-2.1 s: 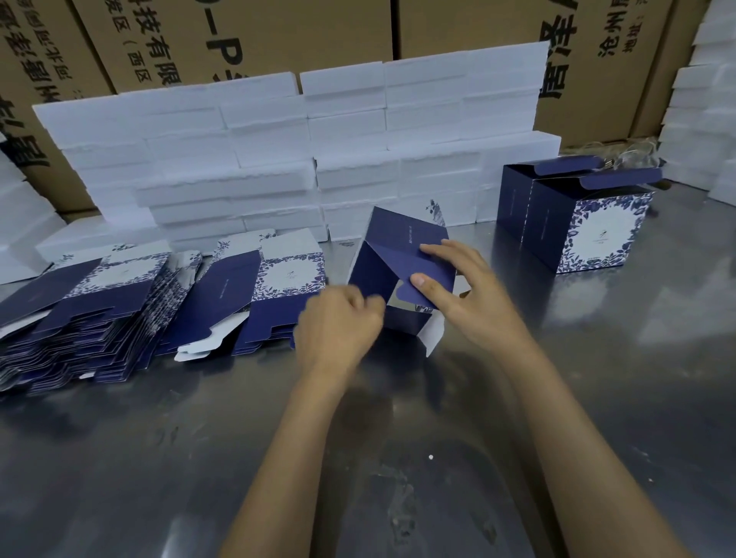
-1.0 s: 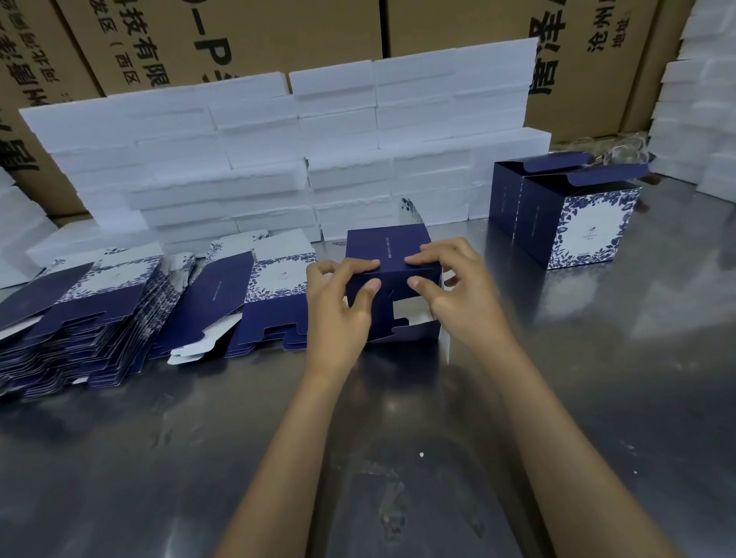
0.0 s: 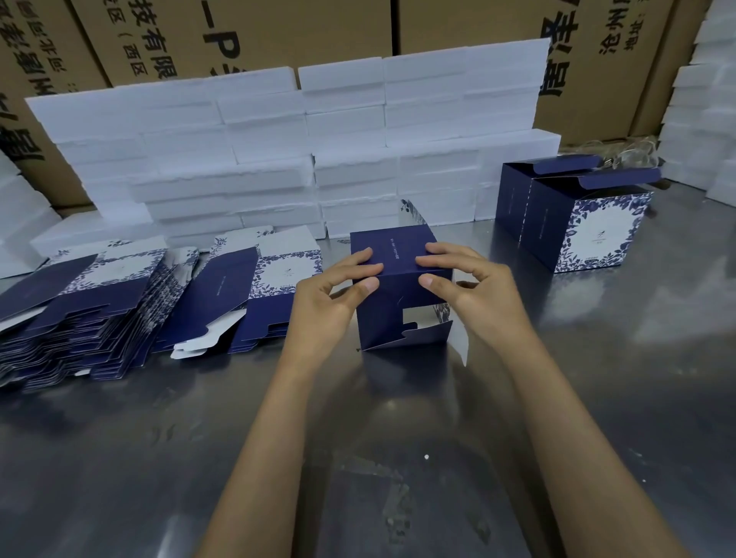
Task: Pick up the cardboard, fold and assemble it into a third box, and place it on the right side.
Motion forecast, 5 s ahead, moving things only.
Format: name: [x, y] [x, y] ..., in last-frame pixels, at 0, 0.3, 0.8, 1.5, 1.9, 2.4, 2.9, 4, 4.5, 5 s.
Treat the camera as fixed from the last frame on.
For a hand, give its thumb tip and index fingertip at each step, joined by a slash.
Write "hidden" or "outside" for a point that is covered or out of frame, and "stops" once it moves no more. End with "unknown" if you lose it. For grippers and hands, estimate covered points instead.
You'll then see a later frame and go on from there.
navy floral cardboard box: [400, 283] [397, 281] [399, 281] [391, 280] [391, 280] [387, 287] [409, 294] [406, 325] [403, 331] [404, 315]
left hand: [375, 282]/[382, 264] [408, 312]/[388, 264] [400, 318]/[402, 299] [380, 318]/[366, 256] [381, 317]/[364, 255] [344, 261]/[328, 252] [387, 260]/[332, 218] [348, 263]/[328, 295] [334, 259]/[327, 271] [350, 269]/[360, 248]
right hand: [421, 277]/[417, 258] [421, 275]/[425, 245] [440, 266]/[421, 275] [400, 295]/[419, 269] [402, 289]/[420, 271] [431, 250]/[419, 279] [465, 269]/[457, 248] [426, 296]/[414, 241] [411, 295]/[411, 240] [422, 272]/[437, 294]

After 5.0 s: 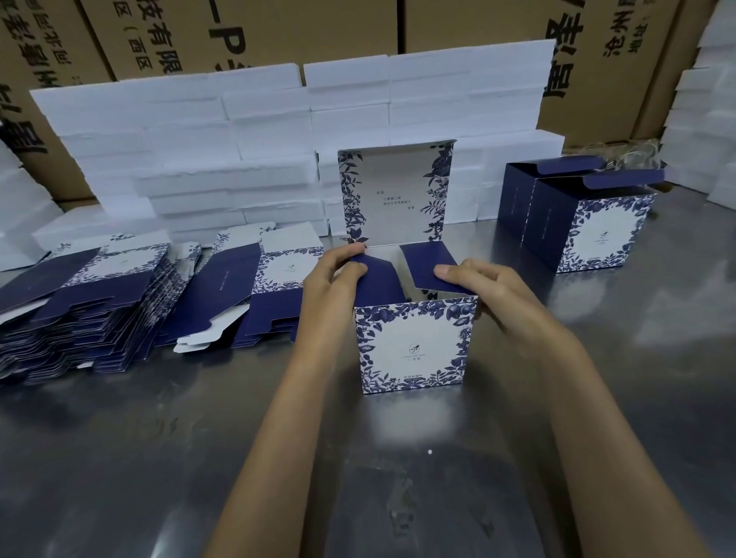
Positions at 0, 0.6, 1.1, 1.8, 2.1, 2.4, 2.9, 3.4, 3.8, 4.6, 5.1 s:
navy floral cardboard box: [412, 311] [421, 316] [421, 323] [434, 332] [428, 339] [432, 364] [425, 365] [421, 351] [432, 338] [404, 289] [413, 281]
left hand: [358, 264]/[368, 243] [367, 274]/[380, 255] [373, 280]/[386, 264] [364, 260]/[375, 258] [376, 272]/[379, 253] [408, 277]/[407, 276] [405, 278]/[397, 287] [378, 265]/[377, 275] [429, 331]/[424, 273] [394, 274]/[402, 256] [388, 276]/[393, 251]
right hand: [431, 267]/[444, 290] [452, 260]/[455, 291] [455, 249]/[458, 286] [474, 259]/[450, 255] [457, 270]/[443, 255] [418, 281]/[409, 288] [416, 278]/[419, 293] [432, 267]/[431, 279] [456, 248]/[459, 261] [413, 275]/[410, 266] [438, 271]/[424, 255]

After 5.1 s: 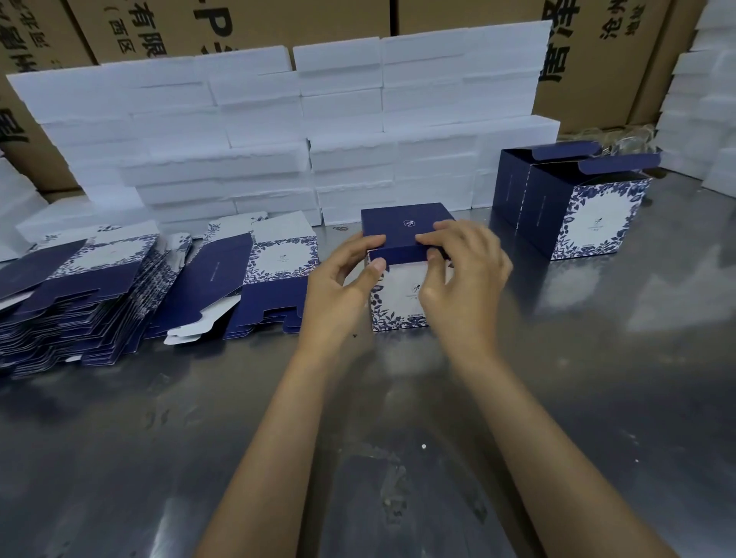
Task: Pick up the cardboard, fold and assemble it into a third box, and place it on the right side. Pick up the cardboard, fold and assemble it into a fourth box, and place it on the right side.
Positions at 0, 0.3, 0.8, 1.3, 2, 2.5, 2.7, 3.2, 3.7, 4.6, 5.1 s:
navy floral cardboard box: [407, 267] [454, 254] [561, 254] [632, 242] [644, 243] stops
navy floral cardboard box: [245, 272] [245, 272] [245, 272] [245, 272] [245, 272] [249, 276] [250, 280] [260, 260] [307, 250] [448, 216] [426, 242]
left hand: [382, 262]/[387, 236] [422, 287]/[418, 250] [413, 291]/[415, 272] [405, 295]/[418, 285] [411, 303]/[431, 297] [266, 302]/[231, 291] [285, 305]/[248, 299] [289, 284]/[272, 254] [365, 269]/[358, 230] [430, 320]/[461, 285] [334, 252]/[333, 237]
right hand: [433, 257]/[419, 241] [435, 259]/[440, 235] [518, 249]/[532, 229] [599, 242]/[609, 225] [488, 309]/[498, 249] [354, 328]/[361, 294] [354, 317]/[357, 292] [362, 290]/[370, 284] [398, 254]/[395, 277] [458, 221]/[421, 242] [447, 271]/[437, 256]

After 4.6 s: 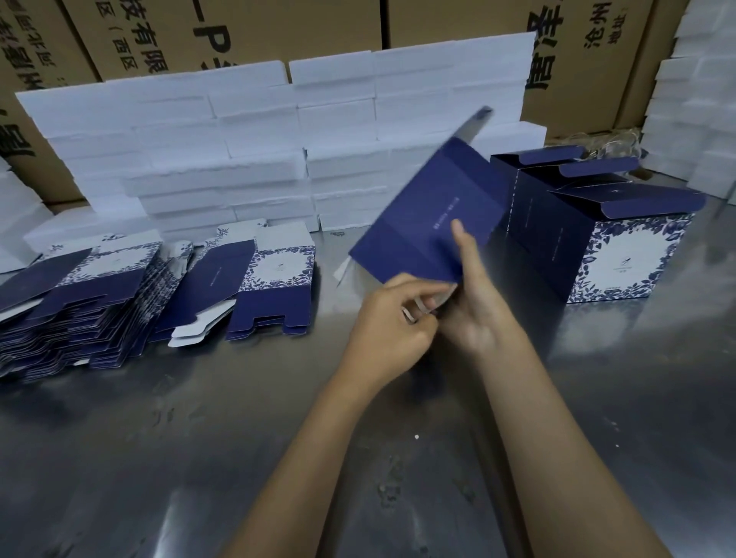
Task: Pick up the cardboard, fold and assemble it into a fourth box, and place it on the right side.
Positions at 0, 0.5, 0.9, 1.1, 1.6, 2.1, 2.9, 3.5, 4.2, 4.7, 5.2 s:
navy floral cardboard box: [431, 219] [414, 244] [387, 290] [381, 294] [386, 309] [387, 303] [410, 272] [391, 273] [378, 277] stops
left hand: [420, 318]/[448, 284] [328, 255]/[327, 241] [338, 288]/[312, 285] [331, 287]/[299, 278] [324, 279]/[320, 284] [325, 273]/[328, 286] [405, 315]/[383, 245] [390, 273]/[365, 247] [357, 290]/[358, 252] stops
right hand: [444, 224]/[411, 245] [436, 272]/[427, 257] [430, 304]/[419, 290] [428, 290]/[420, 287] [444, 275]/[431, 271] [453, 271]/[435, 278] [470, 274]/[463, 281] [406, 300]/[425, 256] [413, 322]/[434, 331] [412, 298]/[437, 313] [414, 274]/[432, 290]

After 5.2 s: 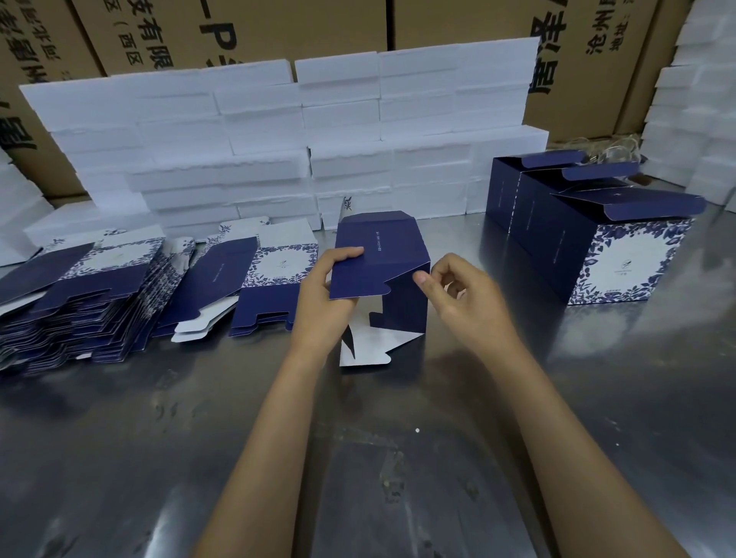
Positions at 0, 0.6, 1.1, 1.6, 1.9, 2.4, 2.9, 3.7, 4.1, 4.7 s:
navy floral cardboard box: [382, 276] [399, 279] [401, 279] [402, 280] [403, 280] [393, 272] [391, 257] [394, 279] stops
left hand: [361, 285]/[364, 251] [403, 322]/[383, 250] [393, 275]/[392, 256] [396, 271]/[396, 258] [387, 274]/[387, 256] [361, 266]/[356, 239] [386, 308]/[379, 298] [380, 268]/[375, 240] [392, 281]/[394, 264] [380, 277]/[392, 259]
right hand: [418, 274]/[436, 290] [412, 280]/[419, 248] [408, 279]/[410, 255] [407, 274]/[405, 257] [413, 273]/[411, 255] [446, 252]/[449, 227] [416, 265]/[433, 233] [410, 296]/[404, 254] [408, 279]/[409, 262] [420, 278]/[413, 261]

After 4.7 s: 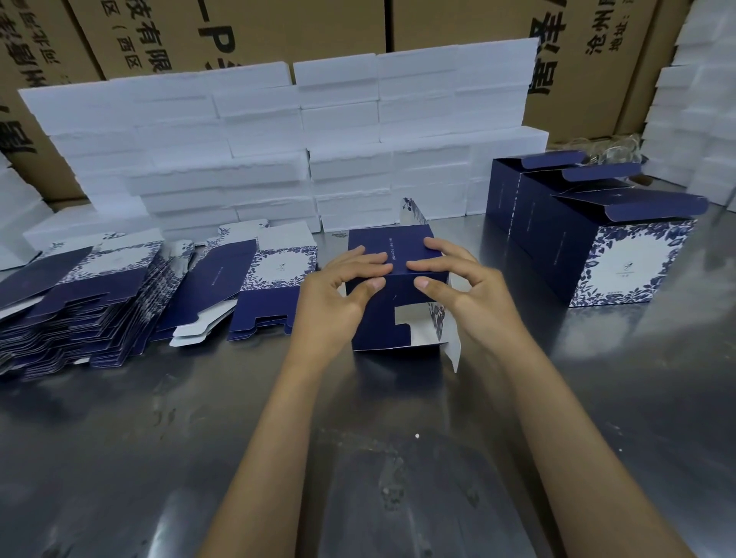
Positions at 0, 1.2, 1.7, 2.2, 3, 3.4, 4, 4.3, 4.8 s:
navy floral cardboard box: [396, 284] [400, 270] [404, 273] [406, 274] [407, 273] [405, 291] [403, 305] [399, 314] [402, 304]
left hand: [378, 281]/[390, 263] [390, 312]/[374, 252] [389, 315]/[379, 251] [395, 297]/[366, 238] [371, 241]/[351, 215] [379, 259]/[363, 247] [353, 269]/[341, 298] [334, 261]/[322, 290] [363, 265]/[361, 245]
right hand: [419, 282]/[411, 264] [405, 300]/[426, 267] [414, 287]/[429, 271] [413, 283]/[429, 272] [461, 274]/[449, 252] [414, 260]/[438, 227] [418, 288]/[421, 236] [421, 292]/[411, 245] [429, 253]/[420, 238]

